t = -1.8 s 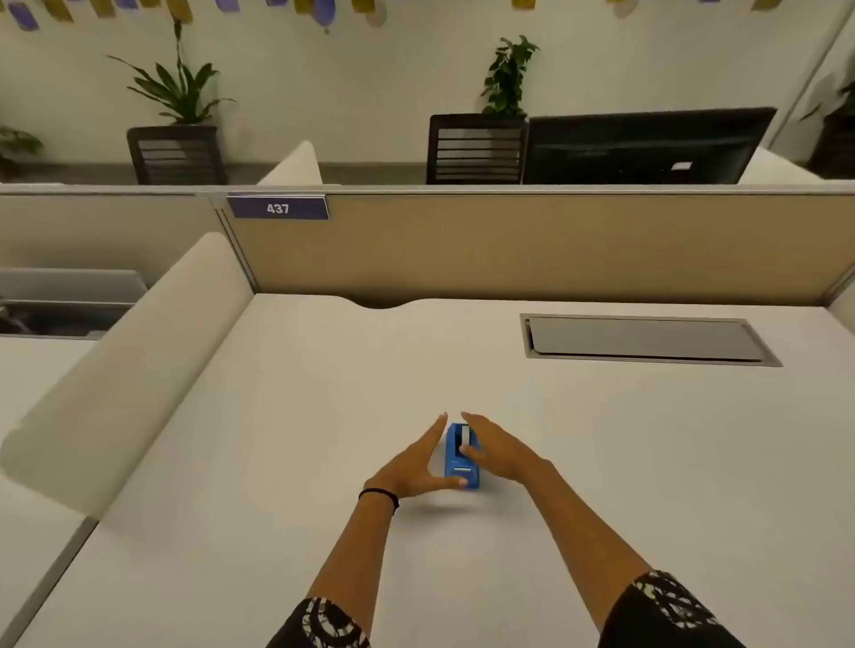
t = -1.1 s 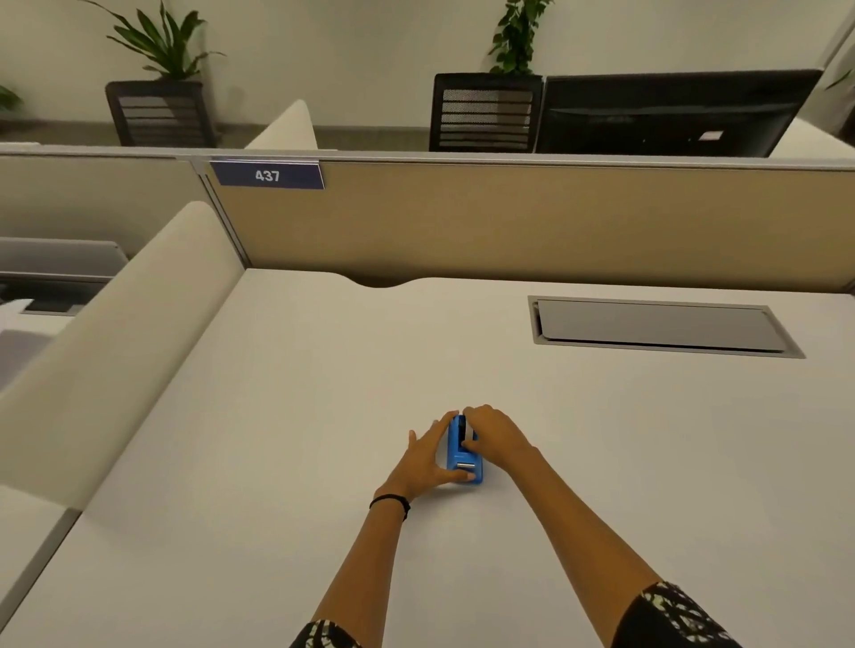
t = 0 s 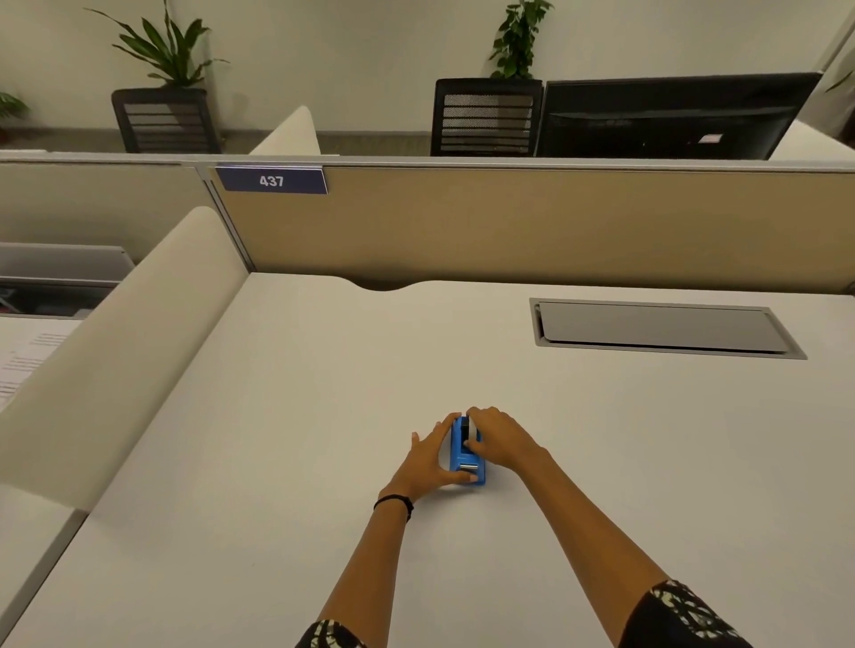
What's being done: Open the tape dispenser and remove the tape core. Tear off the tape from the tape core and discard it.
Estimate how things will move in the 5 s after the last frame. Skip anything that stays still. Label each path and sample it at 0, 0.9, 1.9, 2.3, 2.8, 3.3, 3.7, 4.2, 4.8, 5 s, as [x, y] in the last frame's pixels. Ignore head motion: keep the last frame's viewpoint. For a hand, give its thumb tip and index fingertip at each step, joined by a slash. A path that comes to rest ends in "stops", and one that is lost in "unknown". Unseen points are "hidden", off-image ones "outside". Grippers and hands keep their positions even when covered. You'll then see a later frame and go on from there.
thin white tape roll: [472, 430] hidden [522, 493] [479, 510] [473, 520] [470, 525] stops
black plastic tape core: [466, 430] hidden [526, 497] [481, 523] [476, 539] [473, 543] [471, 540] [469, 540] [484, 541] [484, 540]
left hand: [479, 472]/[457, 413] [479, 470]/[456, 412] [442, 497]/[435, 468] [458, 524]/[465, 503] [469, 530]/[483, 528] [464, 535]/[475, 534] [459, 533]/[470, 536] stops
right hand: [468, 440]/[473, 428] [467, 437]/[468, 433] [512, 487]/[507, 478] [476, 516]/[474, 516] [477, 531]/[474, 531] [479, 536]/[465, 539] [486, 525]/[478, 514] [474, 542]/[475, 527] [482, 537]/[477, 525] [483, 538]/[477, 523]

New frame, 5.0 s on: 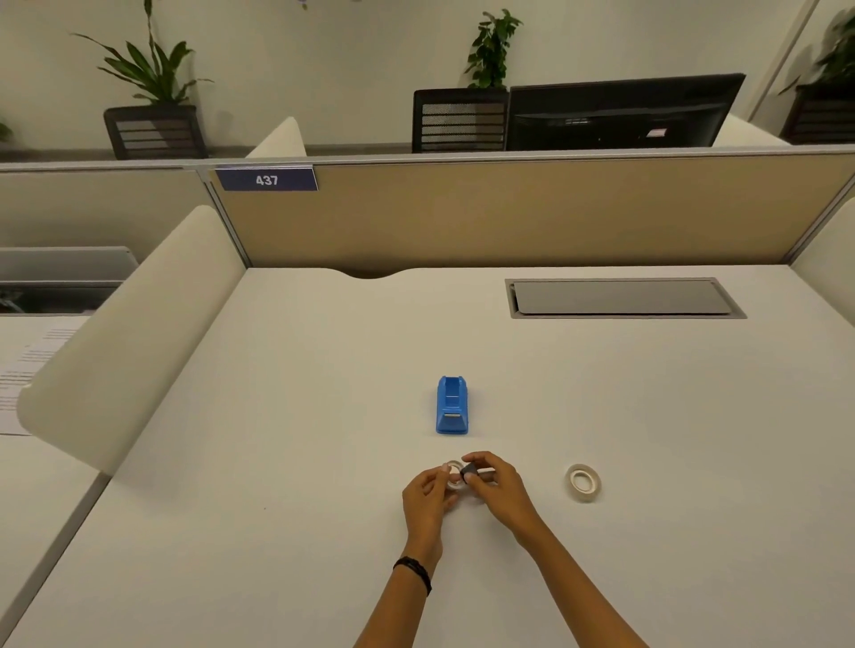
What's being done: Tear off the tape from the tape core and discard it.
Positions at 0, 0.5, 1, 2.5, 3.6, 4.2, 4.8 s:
thin white tape roll: [454, 474] [453, 474] hidden [542, 390] stops
thick clear tape roll: [581, 482] [581, 482] [581, 482] [581, 482] [580, 481] [576, 477] [549, 466]
left hand: [447, 469]/[452, 470] [446, 471]/[437, 459] [460, 464]/[466, 461] [453, 463]/[457, 460] [452, 475]/[458, 473] stops
right hand: [466, 470]/[461, 458] [473, 462]/[477, 458] [475, 456]/[472, 455] [575, 417]/[564, 410] [574, 488]/[561, 471] [556, 475]/[584, 467] [533, 475]/[542, 453]

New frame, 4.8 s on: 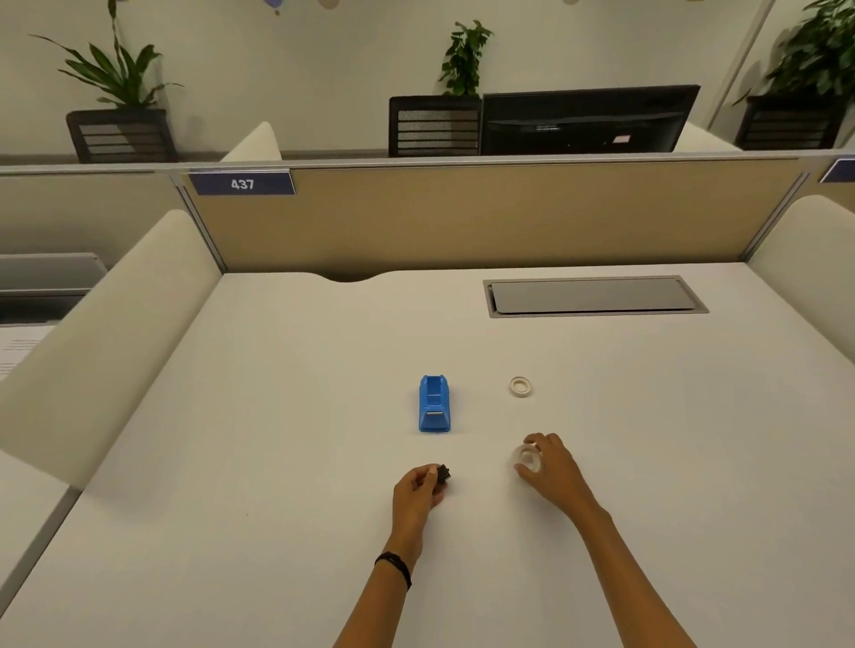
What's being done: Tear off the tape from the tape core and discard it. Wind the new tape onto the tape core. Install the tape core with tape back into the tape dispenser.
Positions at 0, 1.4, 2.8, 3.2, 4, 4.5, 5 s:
thick clear tape roll: [529, 458] [453, 475] [449, 473] [450, 463] [432, 376] [435, 380] [434, 383]
left hand: [434, 471]/[440, 468] [445, 469]/[456, 471] [444, 474]/[448, 470] [440, 454]/[446, 457] [451, 424]/[424, 378] [452, 418]/[434, 371] [452, 418]/[432, 369]
right hand: [515, 467]/[522, 446] [448, 464]/[448, 463] [442, 475]/[443, 454] [439, 472]/[443, 447] [424, 391]/[427, 366] [427, 389]/[431, 372] [427, 388]/[431, 382]

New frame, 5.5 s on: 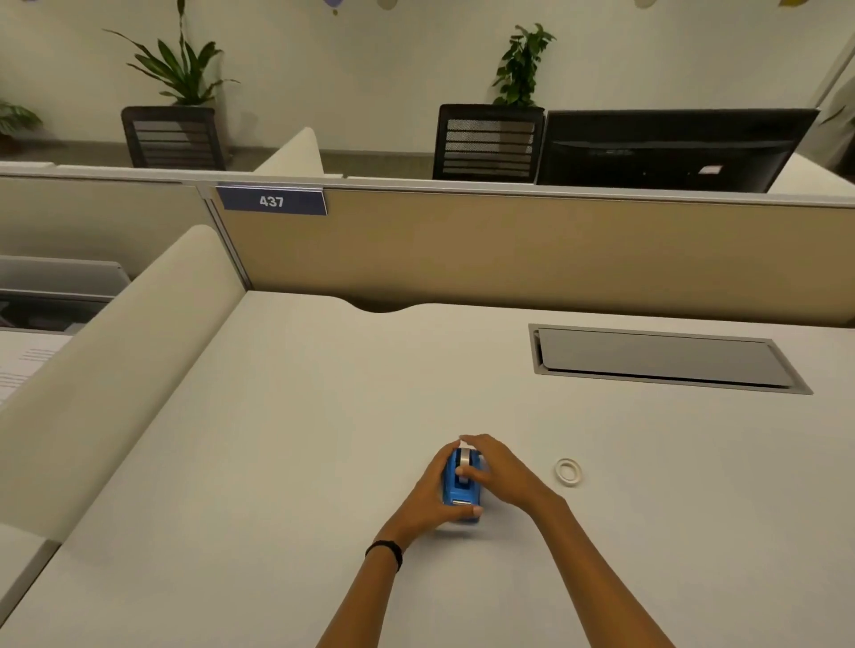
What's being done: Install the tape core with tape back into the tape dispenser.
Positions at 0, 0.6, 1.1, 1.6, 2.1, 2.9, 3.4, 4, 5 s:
left hand: [483, 503]/[460, 443] [475, 480]/[458, 442] [469, 473]/[459, 443] stops
right hand: [455, 464]/[457, 439] [462, 466]/[466, 452] stops

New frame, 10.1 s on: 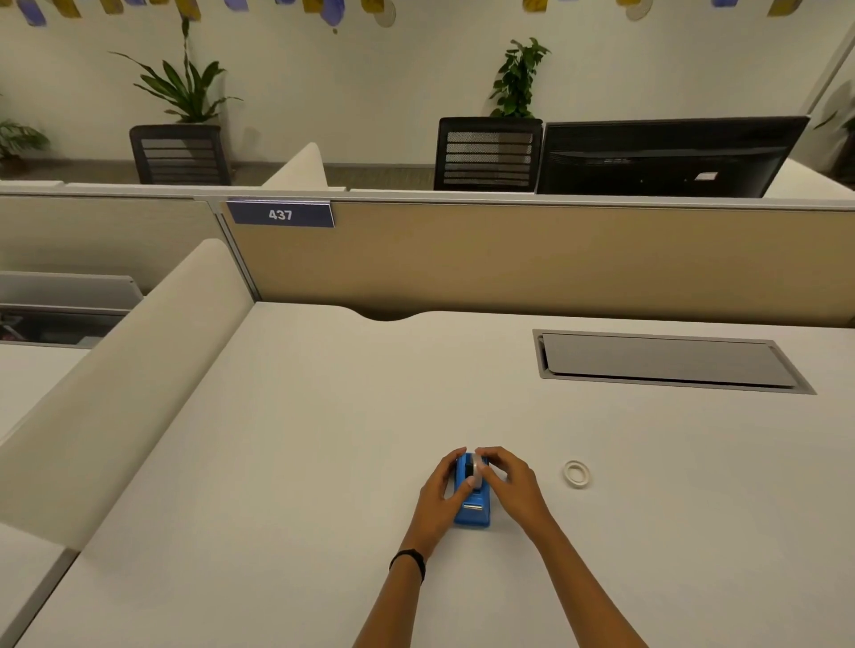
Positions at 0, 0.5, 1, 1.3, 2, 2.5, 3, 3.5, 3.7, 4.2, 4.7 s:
right hand: [480, 461]/[479, 452] [472, 472]/[475, 456] [473, 465]/[475, 457] [473, 462]/[475, 459] [479, 466]/[474, 458] [478, 466]/[479, 465] [483, 456]/[484, 462] [478, 465]/[481, 471] [477, 465]/[481, 472] [474, 468]/[468, 469] [483, 465]/[474, 457]

